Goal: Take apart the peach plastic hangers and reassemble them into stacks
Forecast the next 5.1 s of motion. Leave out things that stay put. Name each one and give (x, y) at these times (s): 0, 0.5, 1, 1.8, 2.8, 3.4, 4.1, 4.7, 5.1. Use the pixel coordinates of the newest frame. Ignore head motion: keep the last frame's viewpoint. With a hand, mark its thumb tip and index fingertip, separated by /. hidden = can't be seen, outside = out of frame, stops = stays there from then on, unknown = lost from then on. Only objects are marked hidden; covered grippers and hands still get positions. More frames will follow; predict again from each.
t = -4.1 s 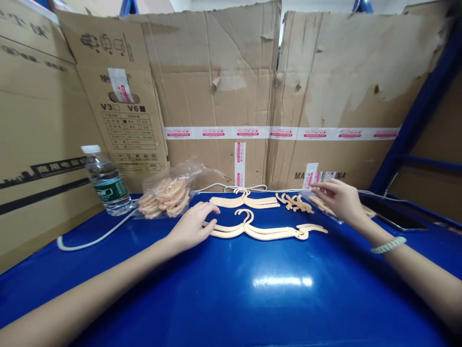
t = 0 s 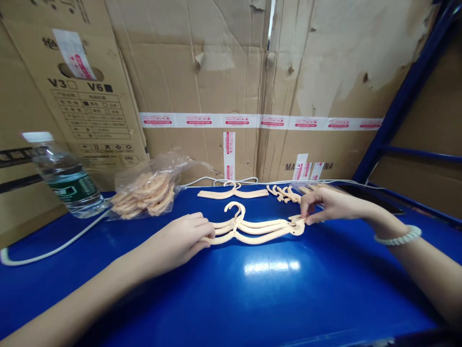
right hand: (305, 224)/(303, 223) (301, 224)/(306, 222) (297, 223)/(301, 220) (293, 207)/(297, 210) (288, 210)/(293, 215) (288, 207)/(293, 211) (293, 196)/(297, 202) (297, 198)/(293, 196) (299, 202)/(292, 194)

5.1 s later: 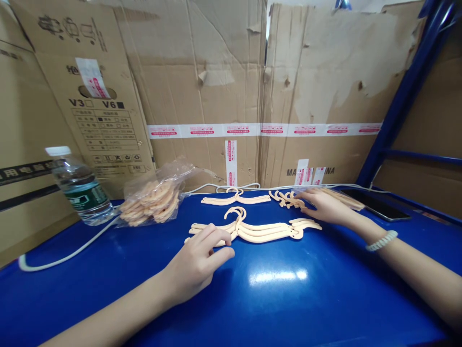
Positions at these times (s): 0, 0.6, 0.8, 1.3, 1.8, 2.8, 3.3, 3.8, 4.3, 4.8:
peach plastic hanger: (237, 200) (237, 200) (237, 200) (237, 200) (237, 200) (237, 200) (238, 198) (233, 189) (232, 215) (232, 225)
peach hanger extension piece: hidden hidden hidden hidden (305, 197) (294, 182) (309, 174) (307, 183) (299, 199) (294, 202)
left hand: (212, 247)/(231, 256) (216, 244)/(228, 250) (214, 243)/(227, 249) (215, 240)/(227, 247) (215, 240)/(226, 247) (215, 206)/(221, 203) (229, 202)/(226, 199) (223, 197)/(222, 200) (218, 229)/(219, 231) (219, 232)/(226, 231)
right hand: (302, 207)/(294, 199) (302, 208)/(291, 203) (301, 207)/(290, 203) (300, 205)/(295, 202) (300, 199)/(297, 200) (306, 184)/(308, 183) (301, 190)/(301, 191) (293, 200)/(293, 199) (281, 213)/(282, 210) (281, 217)/(285, 216)

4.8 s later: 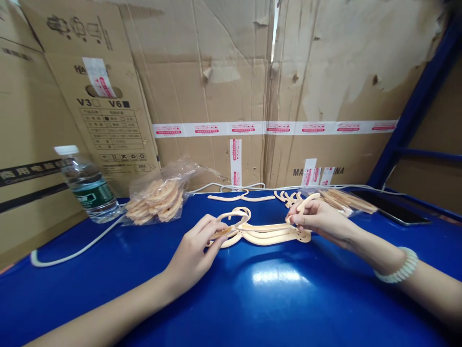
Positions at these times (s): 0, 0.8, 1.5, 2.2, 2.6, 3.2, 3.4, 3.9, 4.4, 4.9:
peach plastic hanger: (237, 227) (240, 226) (240, 226) (229, 211) (231, 211) (241, 247) (240, 244) (240, 240) (239, 237) (238, 237)
peach hanger extension piece: (302, 204) (303, 207) (307, 203) (308, 199) (314, 196) (319, 247) (319, 247) (310, 236) (307, 232) (301, 231)
left hand: (223, 234)/(230, 233) (223, 233)/(229, 234) (225, 235)/(231, 237) (225, 227)/(224, 223) (220, 225)/(221, 220) (219, 256)/(223, 255) (220, 255)/(222, 256) (223, 252)/(219, 256) (221, 246)/(219, 251) (221, 245)/(220, 250)
right hand: (288, 220)/(291, 219) (290, 218)/(292, 219) (287, 218)/(293, 218) (290, 210)/(284, 209) (306, 195)/(299, 195) (316, 242)/(312, 237) (313, 246)/(316, 239) (305, 235)/(313, 232) (301, 227)/(310, 227) (300, 228)/(310, 227)

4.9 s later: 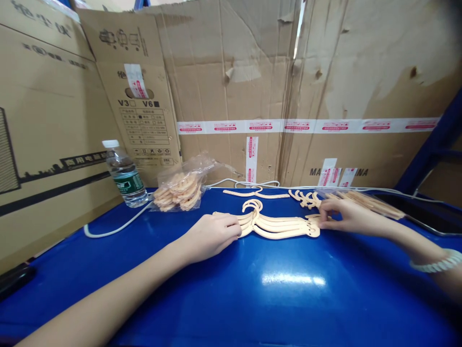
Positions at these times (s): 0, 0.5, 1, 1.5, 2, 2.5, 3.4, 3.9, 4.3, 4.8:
peach hanger extension piece: (318, 227) (319, 228) (318, 232) (320, 231) (324, 231) stops
left hand: (238, 234)/(237, 238) (237, 234)/(235, 238) (238, 237)/(242, 236) (236, 230)/(238, 237) (235, 233)/(240, 235) (235, 230)/(239, 233) (235, 225)/(238, 231) (233, 229)/(232, 237) (231, 227)/(229, 236) (229, 225)/(234, 239)
right hand: (315, 226)/(326, 226) (316, 224)/(327, 225) (306, 221)/(297, 212) (299, 230)/(288, 224) (301, 230)/(289, 224) (305, 223)/(293, 218) (312, 202)/(309, 210) (311, 204)/(309, 212) (310, 204)/(308, 213) (313, 199)/(311, 209)

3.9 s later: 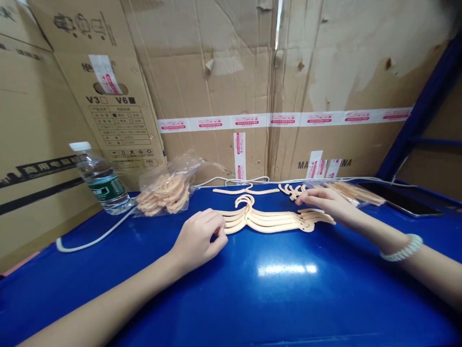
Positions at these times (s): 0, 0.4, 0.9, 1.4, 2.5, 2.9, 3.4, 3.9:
peach hanger extension piece: hidden hidden hidden hidden hidden (294, 192) (298, 191) (317, 179)
left hand: (221, 229)/(220, 237) (219, 227)/(217, 237) (217, 226)/(222, 239) (213, 228)/(222, 239) (219, 198)/(228, 194) (235, 197)/(235, 191) (228, 191)/(230, 192) (228, 216)/(229, 216)
right hand: (298, 197)/(297, 205) (297, 197)/(297, 206) (300, 192)/(299, 202) (305, 189)/(305, 199) (303, 195)/(294, 191) (297, 199)/(288, 194) (298, 194)/(296, 198) (313, 176)/(312, 179)

